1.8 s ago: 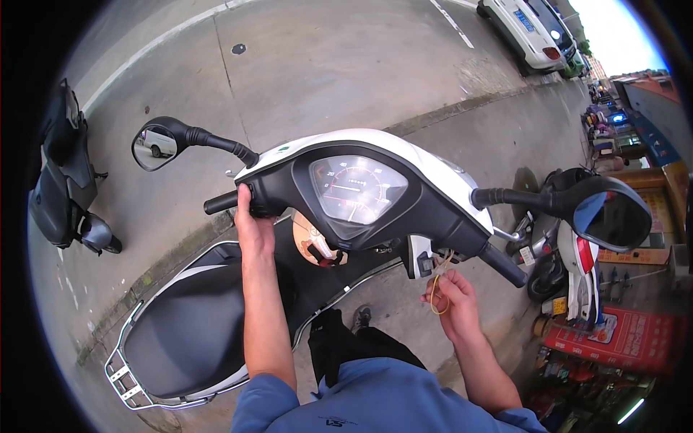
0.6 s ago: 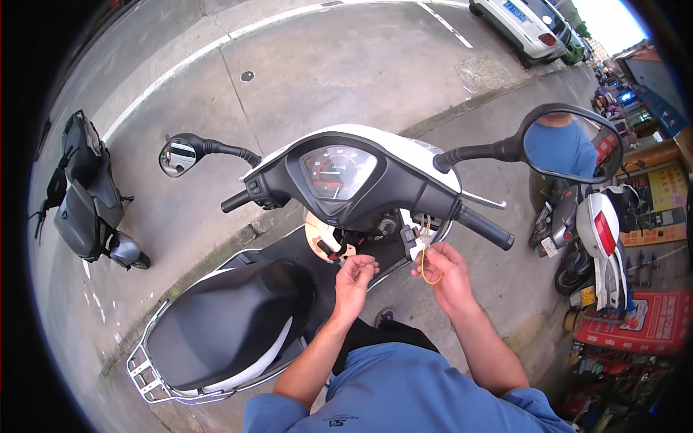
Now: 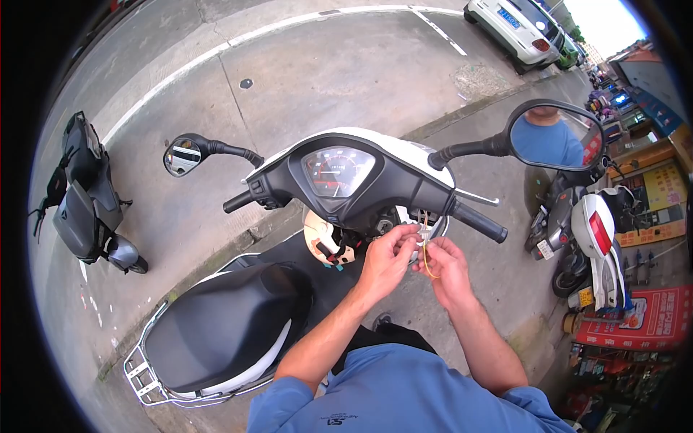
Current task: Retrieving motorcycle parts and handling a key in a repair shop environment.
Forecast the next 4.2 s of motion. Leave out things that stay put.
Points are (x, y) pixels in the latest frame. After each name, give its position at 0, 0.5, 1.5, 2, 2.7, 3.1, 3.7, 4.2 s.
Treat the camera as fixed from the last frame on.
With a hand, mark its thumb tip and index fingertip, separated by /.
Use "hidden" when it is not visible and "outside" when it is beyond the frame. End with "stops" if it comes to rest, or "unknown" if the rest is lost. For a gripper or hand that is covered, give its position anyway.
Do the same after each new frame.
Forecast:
yellow wire loop with metal ends: (427, 258) (433, 256) (423, 247) (425, 248) (427, 254) (429, 255) (442, 264) (444, 266)
left hand: (411, 239)/(416, 229) (415, 237)/(423, 231) (412, 227)/(413, 226) (418, 229)/(415, 225) (419, 220)/(416, 225) (417, 221)/(417, 227) (413, 218)/(411, 230) (421, 229)/(417, 234)
right hand: (432, 244)/(427, 246) (436, 243)/(433, 245) (427, 237)/(425, 241) (427, 237)/(427, 240) (427, 238)/(427, 241) (428, 239)/(428, 242) (442, 246)/(441, 250) (445, 252)/(443, 256)

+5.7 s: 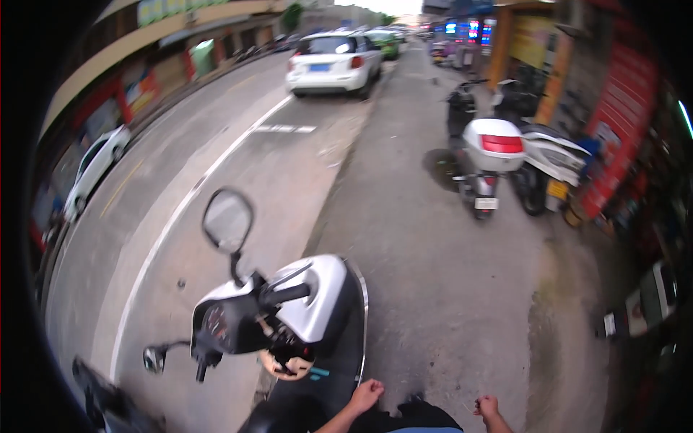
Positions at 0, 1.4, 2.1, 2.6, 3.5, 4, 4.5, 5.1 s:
left hand: (384, 389)/(383, 388) (561, 390)/(559, 390) (618, 369)/(616, 371) (654, 352)/(653, 352) unknown
right hand: (479, 400)/(476, 402) outside unknown

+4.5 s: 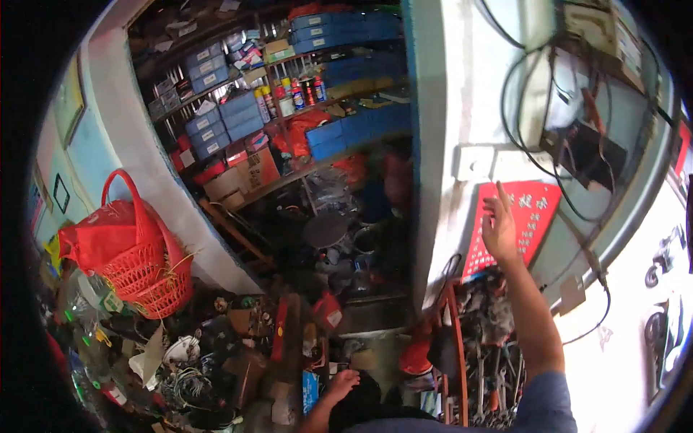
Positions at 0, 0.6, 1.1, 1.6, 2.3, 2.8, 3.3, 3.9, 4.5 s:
blue plastic parts bin: hidden hidden hidden (435, 27) (406, 44) (378, 118) (352, 188) (367, 221) (367, 264)
left hand: (356, 380)/(357, 375) (376, 247)/(378, 246) (432, 90)/(435, 89) (457, 28)/(461, 32) (386, 44)/(390, 43) (321, 127)/(326, 126) (326, 179)/(332, 184) (332, 189)/(336, 198) (320, 237)/(323, 239)
right hand: (488, 216)/(488, 200) (429, 299)/(428, 297) (456, 247)/(457, 248) (479, 226)/(478, 227) (455, 205)/(453, 207) (409, 232)/(407, 235) (378, 210)/(383, 217) (373, 263)/(385, 270) (383, 299)/(395, 302)

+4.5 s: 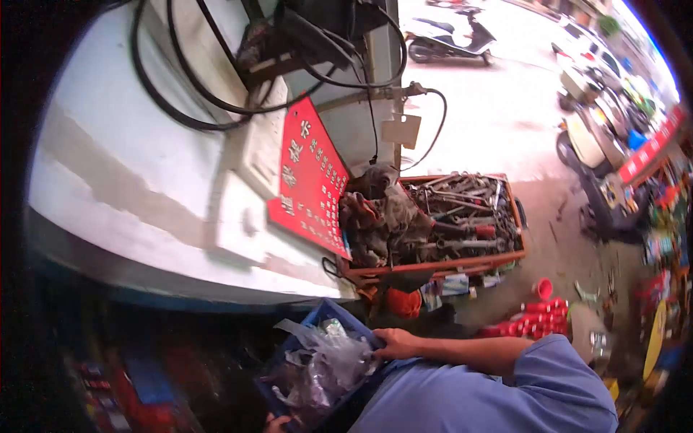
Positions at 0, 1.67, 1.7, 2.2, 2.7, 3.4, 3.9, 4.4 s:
blue plastic parts bin: (323, 368) (467, 202) stops
clear bag of red and black parts: (314, 381) (434, 226) (434, 226) (399, 221) (413, 233) (433, 237) (433, 240) (422, 288)
left hand: (285, 415)/(284, 409) (465, 226)/(456, 214) (470, 225)/(463, 214) (422, 205)/(425, 204) (437, 216)/(439, 211) (464, 219)/(467, 219) (458, 226)/(459, 222) (457, 275)/(446, 268)
right hand: (375, 354)/(373, 338) (523, 230)/(521, 223) (522, 233)/(520, 226) (511, 235)/(507, 229) (497, 211)/(480, 209) (491, 220)/(474, 219) (488, 225)/(471, 225) (487, 278)/(475, 262)

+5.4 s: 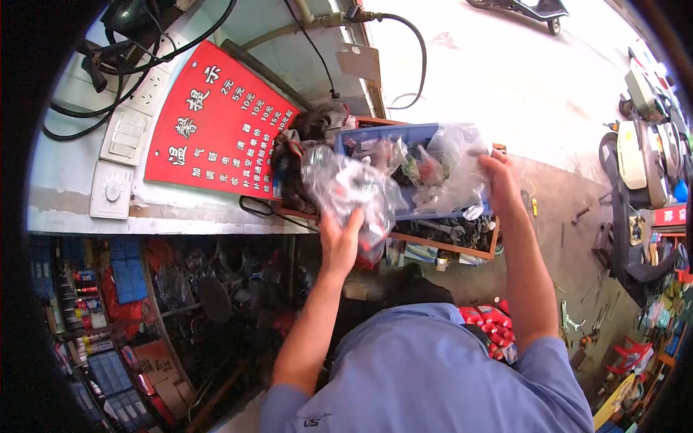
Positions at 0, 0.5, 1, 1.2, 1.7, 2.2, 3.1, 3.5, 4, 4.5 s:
clear bag of red and black parts: (352, 200) (376, 155) (392, 166) (391, 167) (390, 167) (391, 166) (381, 160) (385, 166) stops
large clear plastic bag: (455, 168) (503, 184) (511, 194) (515, 194) (531, 205) (530, 202) (544, 209) (440, 169) (428, 161) (425, 159)
clear bag of green and white parts: (424, 168) (424, 168) (424, 168) (424, 168) (424, 168) (424, 168) (442, 164) hidden hidden hidden
small clear bag of dark parts: hidden hidden hidden hidden (479, 193) (479, 193) (479, 193) (479, 193) (469, 179) (499, 182)
left hand: (360, 211)/(347, 193) (379, 167)/(363, 155) (391, 177)/(379, 154) (434, 201)/(435, 185) (400, 178)/(407, 167) (398, 181)/(408, 169) (414, 185)/(419, 175) (429, 167)/(439, 147) (436, 189)/(440, 166) (429, 189)/(437, 165)
right hand: (481, 159)/(472, 153) (536, 176)/(525, 170) (545, 186)/(537, 179) (550, 191)/(541, 183) (562, 218)/(553, 203) (559, 215)/(551, 198) (566, 228)/(558, 209) (444, 176)/(441, 172) (475, 199)/(474, 191) (512, 179)/(508, 171)

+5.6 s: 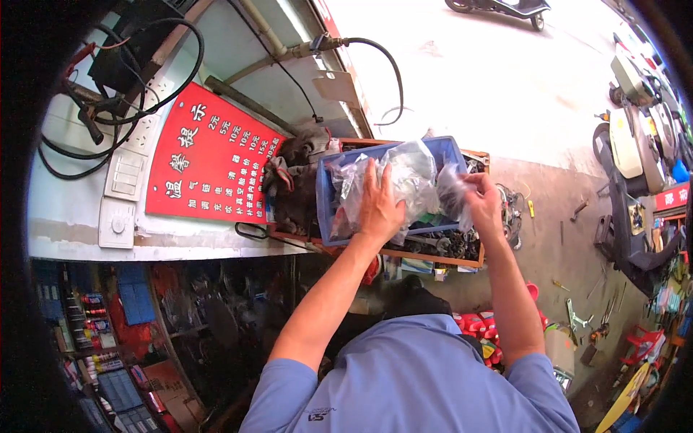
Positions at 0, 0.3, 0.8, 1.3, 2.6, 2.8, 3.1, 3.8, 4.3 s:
clear bag of red and black parts: (353, 193) (353, 193) (353, 193) (380, 206) (388, 212) (388, 211) hidden hidden hidden
large clear plastic bag: (409, 182) (424, 185) (431, 197) (426, 196) (449, 195) (451, 192) (453, 206) stops
small clear bag of dark parts: (455, 193) (449, 220) hidden hidden hidden hidden hidden hidden hidden
whitish translucent bag of metal parts: hidden (337, 177) (337, 177) (337, 177) (362, 184) (354, 178) (360, 192) (371, 211) (356, 227)
left hand: (401, 199)/(391, 167) (401, 208)/(406, 179) (422, 229)/(425, 200) (418, 218)/(406, 183) (349, 186)/(349, 180) (329, 178)/(341, 166) (324, 190)/(344, 173) (372, 226)/(378, 203) (371, 240)/(368, 215)
right hand: (471, 188)/(468, 177) (460, 179)/(460, 165) (441, 179)/(441, 164) (444, 178)/(447, 163) (405, 200)/(397, 194) (403, 193)/(398, 185) (405, 175)/(392, 177) (397, 213)/(403, 210) (391, 227)/(394, 223)

